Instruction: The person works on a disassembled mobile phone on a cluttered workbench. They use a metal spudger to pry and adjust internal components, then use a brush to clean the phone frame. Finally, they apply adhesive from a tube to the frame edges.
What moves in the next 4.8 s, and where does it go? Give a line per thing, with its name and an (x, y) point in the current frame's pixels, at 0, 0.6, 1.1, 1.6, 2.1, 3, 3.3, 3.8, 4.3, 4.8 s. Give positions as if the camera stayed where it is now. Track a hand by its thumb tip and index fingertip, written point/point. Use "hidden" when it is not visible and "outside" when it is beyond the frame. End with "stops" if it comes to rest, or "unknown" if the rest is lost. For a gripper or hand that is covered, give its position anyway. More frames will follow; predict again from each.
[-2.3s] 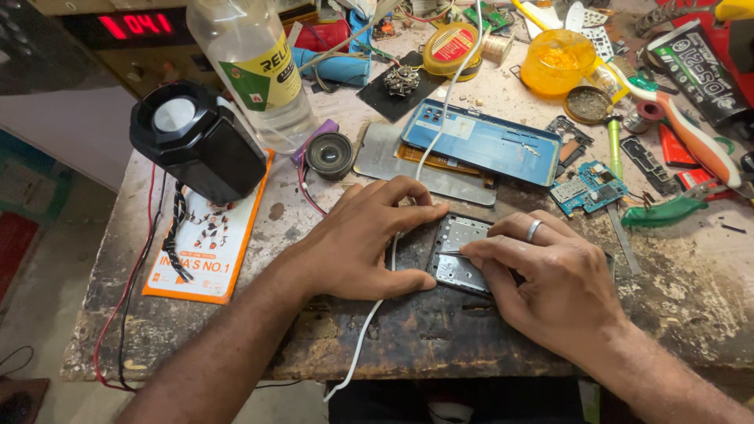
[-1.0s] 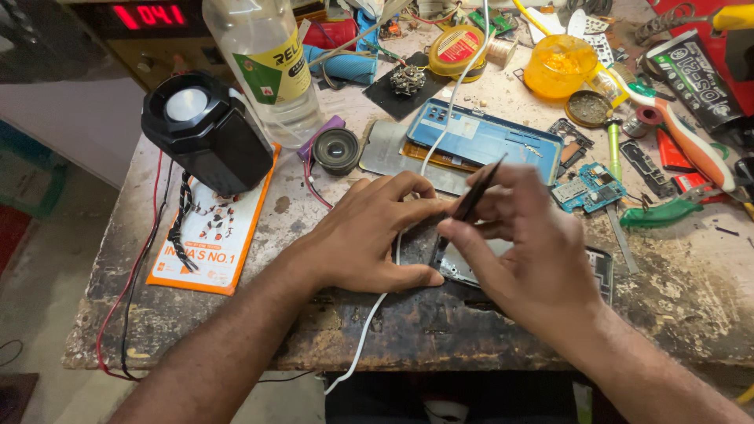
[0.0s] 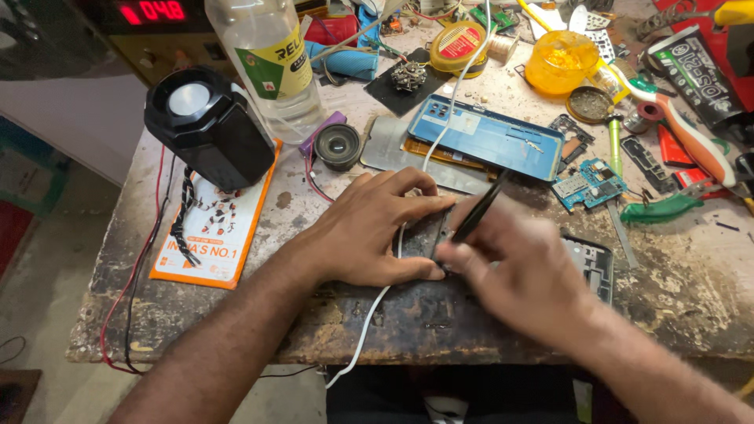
black phone frame with metal plate: (524, 257) (516, 261) (513, 257) (512, 247) (518, 247) (521, 249) stops
black metal tweezers: (476, 216) (540, 195) (533, 233) (507, 223) (481, 211) (476, 204) (474, 205) (476, 204) (479, 209) (480, 202)
left hand: (433, 278)/(453, 197) (432, 274)/(432, 260) (432, 299)/(433, 197) (438, 263)/(454, 156) (438, 267)/(455, 153) (443, 266)/(446, 170) stops
right hand: (448, 248)/(457, 226) (500, 225)/(514, 203) (538, 207)/(518, 207) (496, 229)/(492, 170) (482, 227)/(477, 216) (477, 226)/(471, 217) (475, 223)/(472, 215) (476, 221)/(473, 215) (469, 241)/(463, 233) (490, 230)/(466, 221)

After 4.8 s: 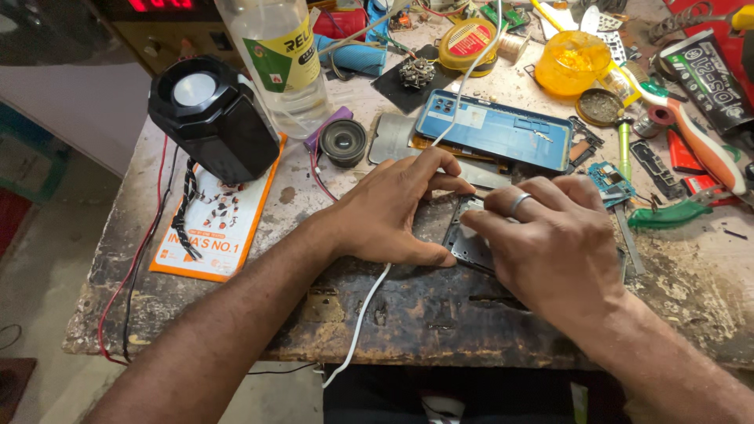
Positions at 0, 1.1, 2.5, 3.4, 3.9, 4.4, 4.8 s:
black phone frame with metal plate: (530, 252) (533, 255) (533, 255) (533, 257) (530, 259) (532, 270) (536, 278)
black metal tweezers: (485, 203) (519, 226) hidden (523, 230) (522, 214) (521, 198) (520, 187)
left hand: (447, 263)/(450, 171) (444, 259)/(456, 175) (446, 283)/(460, 176) (442, 268)/(463, 181) stops
right hand: (494, 231)/(470, 221) (479, 254)/(458, 241) (476, 248)/(460, 238) (475, 259)/(453, 245) (478, 254)/(456, 240) (481, 257)/(452, 245) (493, 244)/(451, 251)

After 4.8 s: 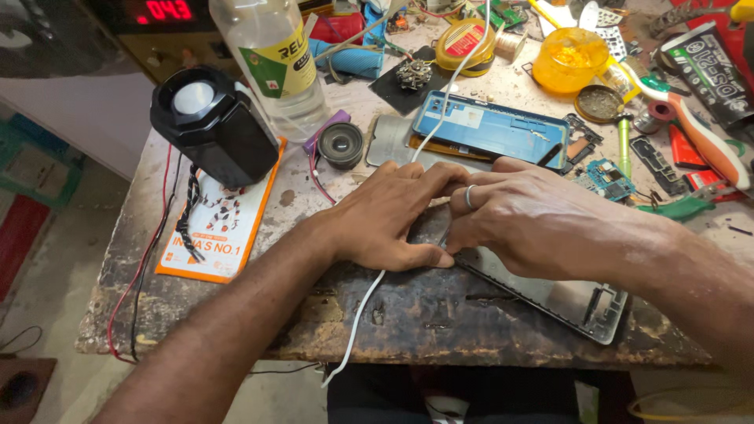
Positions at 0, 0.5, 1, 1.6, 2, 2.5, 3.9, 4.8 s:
black metal tweezers: (518, 185) (526, 194) (534, 204) (529, 201) hidden hidden hidden (703, 277)
left hand: (440, 267)/(462, 179) (440, 266)/(462, 179) (439, 267)/(462, 178) (441, 266)/(463, 178) (436, 267)/(465, 180) (441, 269)/(481, 197) (438, 263)/(481, 200) (433, 262)/(472, 197)
right hand: (493, 243)/(450, 250) (538, 276)/(487, 266) (485, 259)/(457, 254) (474, 250)/(446, 246) (542, 288)/(502, 278) (518, 272)/(481, 266) (543, 293)/(516, 287) outside/(688, 245)

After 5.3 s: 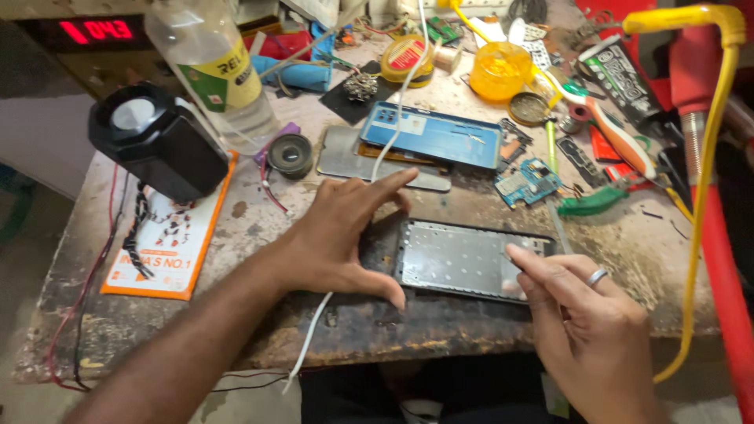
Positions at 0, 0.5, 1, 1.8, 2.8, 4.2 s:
black phone frame with metal plate: (475, 261) (475, 261) (474, 264) (477, 248) (484, 248) (485, 243)
black metal tweezers: (518, 266) (451, 269) (441, 267) (428, 265) (422, 250) hidden
left hand: (406, 303)/(415, 168) (424, 272)/(407, 266) (413, 320)/(408, 199) (449, 327)/(391, 246) (436, 318)/(398, 246) (444, 319)/(437, 284)
right hand: (524, 277)/(517, 244) (453, 284)/(447, 254) (552, 300)/(569, 275) (457, 278)/(439, 260) (443, 264)/(431, 249) (446, 278)/(427, 250)

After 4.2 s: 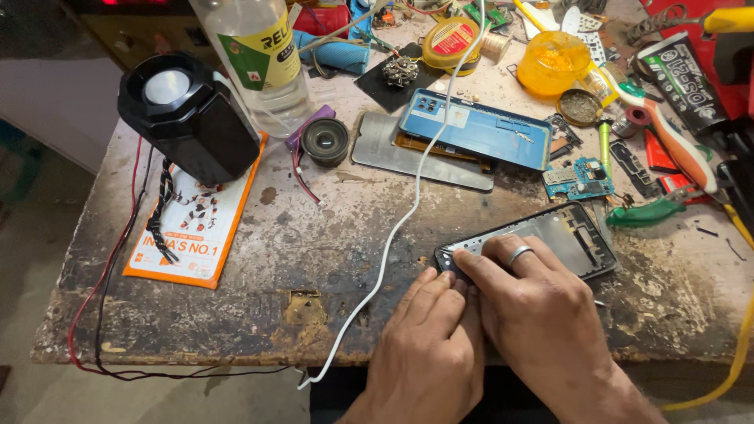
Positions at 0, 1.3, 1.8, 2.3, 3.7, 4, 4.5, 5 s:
black phone frame with metal plate: (528, 250) (519, 243) (499, 239) (489, 231) (488, 226) (483, 227) stops
black metal tweezers: hidden (521, 231) (461, 241) (453, 254) (458, 227) (457, 256) (448, 263) (447, 255)
left hand: (473, 323)/(467, 286) (473, 277)/(482, 232) (402, 225)/(467, 208) (402, 234)/(460, 223) (415, 239)/(469, 235) (400, 236)/(459, 221) (401, 242)/(460, 237) (406, 244)/(468, 245)
right hand: (478, 281)/(461, 251) (516, 256)/(519, 236) (479, 275)/(461, 248) (466, 288)/(450, 260) (468, 261)/(460, 232) (462, 285)/(453, 262) (459, 301)/(444, 269) (462, 289)/(446, 257)

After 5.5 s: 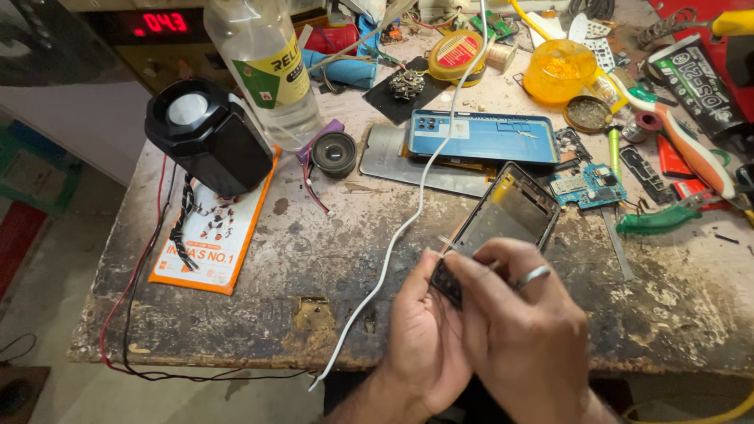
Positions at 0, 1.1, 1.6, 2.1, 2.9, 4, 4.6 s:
black phone frame with metal plate: (495, 233) (492, 235) (495, 235) (502, 242) (495, 260) (502, 258) (505, 263)
black metal tweezers: (459, 250) (462, 261) (471, 259) (484, 234) (517, 208) (535, 179) (555, 171)
left hand: (425, 252)/(478, 253) (419, 249)/(479, 251) (423, 248)/(474, 244) (468, 287)/(476, 247) (472, 301)/(477, 243) (481, 308)/(493, 234) (488, 321)/(487, 235)
right hand: (469, 283)/(459, 256) (474, 286)/(464, 261) (474, 273)/(465, 252) (499, 264)/(491, 247) (525, 224)/(519, 213) (542, 201)/(539, 191) (555, 184)/(554, 174)

